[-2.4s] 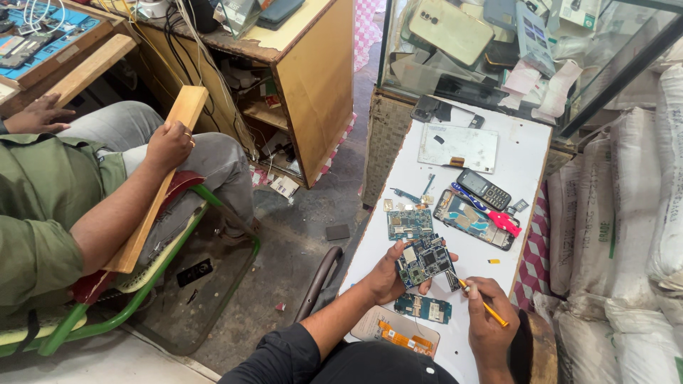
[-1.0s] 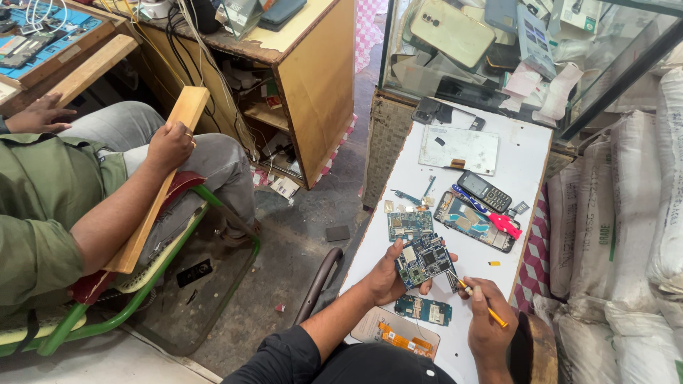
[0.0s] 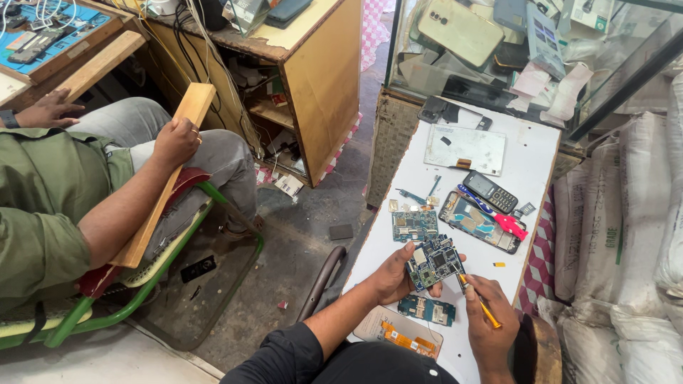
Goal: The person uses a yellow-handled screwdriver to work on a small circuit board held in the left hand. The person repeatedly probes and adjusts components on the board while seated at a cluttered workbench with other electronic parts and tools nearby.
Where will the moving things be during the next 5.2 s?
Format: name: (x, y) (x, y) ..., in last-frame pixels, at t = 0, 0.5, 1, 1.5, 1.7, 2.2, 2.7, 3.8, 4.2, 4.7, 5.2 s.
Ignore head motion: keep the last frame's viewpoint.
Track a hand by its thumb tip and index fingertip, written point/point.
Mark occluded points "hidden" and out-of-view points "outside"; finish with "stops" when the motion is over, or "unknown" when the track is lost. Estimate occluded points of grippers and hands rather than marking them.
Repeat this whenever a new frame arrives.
yellow-handled screwdriver: (477, 298) (476, 297) (475, 295) (477, 293) (475, 292) (472, 293) (469, 295) (464, 297) stops
left hand: (408, 238)/(451, 247) (402, 242)/(451, 250) (409, 245)/(452, 252) (409, 246)/(452, 254) (406, 238)/(452, 251) (419, 250)/(451, 264) (425, 246)/(458, 261) (427, 247)/(454, 259) stops
right hand: (468, 292)/(470, 279) (462, 291)/(469, 277) (463, 291)/(469, 277) (465, 288)/(470, 274) (463, 288)/(469, 273) (458, 288)/(463, 272) (458, 292)/(464, 278) (453, 292)/(457, 276) (447, 295)/(450, 277) stops

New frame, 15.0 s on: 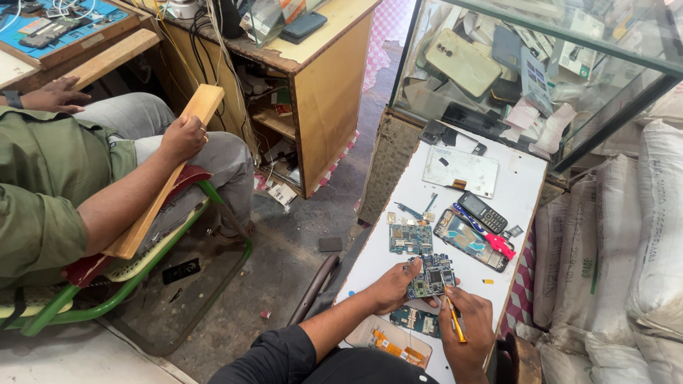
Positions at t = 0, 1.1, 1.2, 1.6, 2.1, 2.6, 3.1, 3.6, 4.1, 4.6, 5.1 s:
left hand: (417, 257)/(445, 277) (417, 255)/(444, 275) (417, 256)/(443, 275) (417, 255)/(443, 272) (417, 255)/(445, 273) (418, 255)/(444, 273) (418, 255)/(445, 273) (416, 253)/(444, 273) (414, 253)/(444, 271) (412, 254)/(441, 254) (406, 250)/(441, 248)

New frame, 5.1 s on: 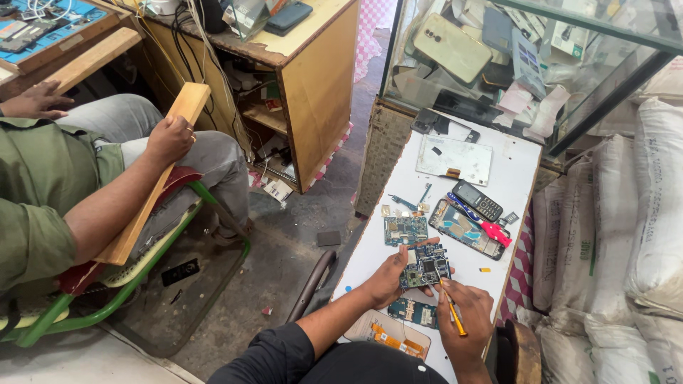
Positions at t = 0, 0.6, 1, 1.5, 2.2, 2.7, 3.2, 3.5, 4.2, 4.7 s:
yellow-handled screwdriver: (450, 304) (452, 304) (451, 303) (451, 303) (446, 309) (438, 312) (438, 312) stops
left hand: (402, 242)/(438, 239) (404, 247)/(438, 240) (412, 251)/(439, 255) (419, 258)/(440, 265) (404, 244)/(441, 260) (411, 251)/(439, 260) (408, 255)/(431, 261) (409, 253)/(431, 260) (412, 255)/(434, 268) (412, 258)/(436, 265)

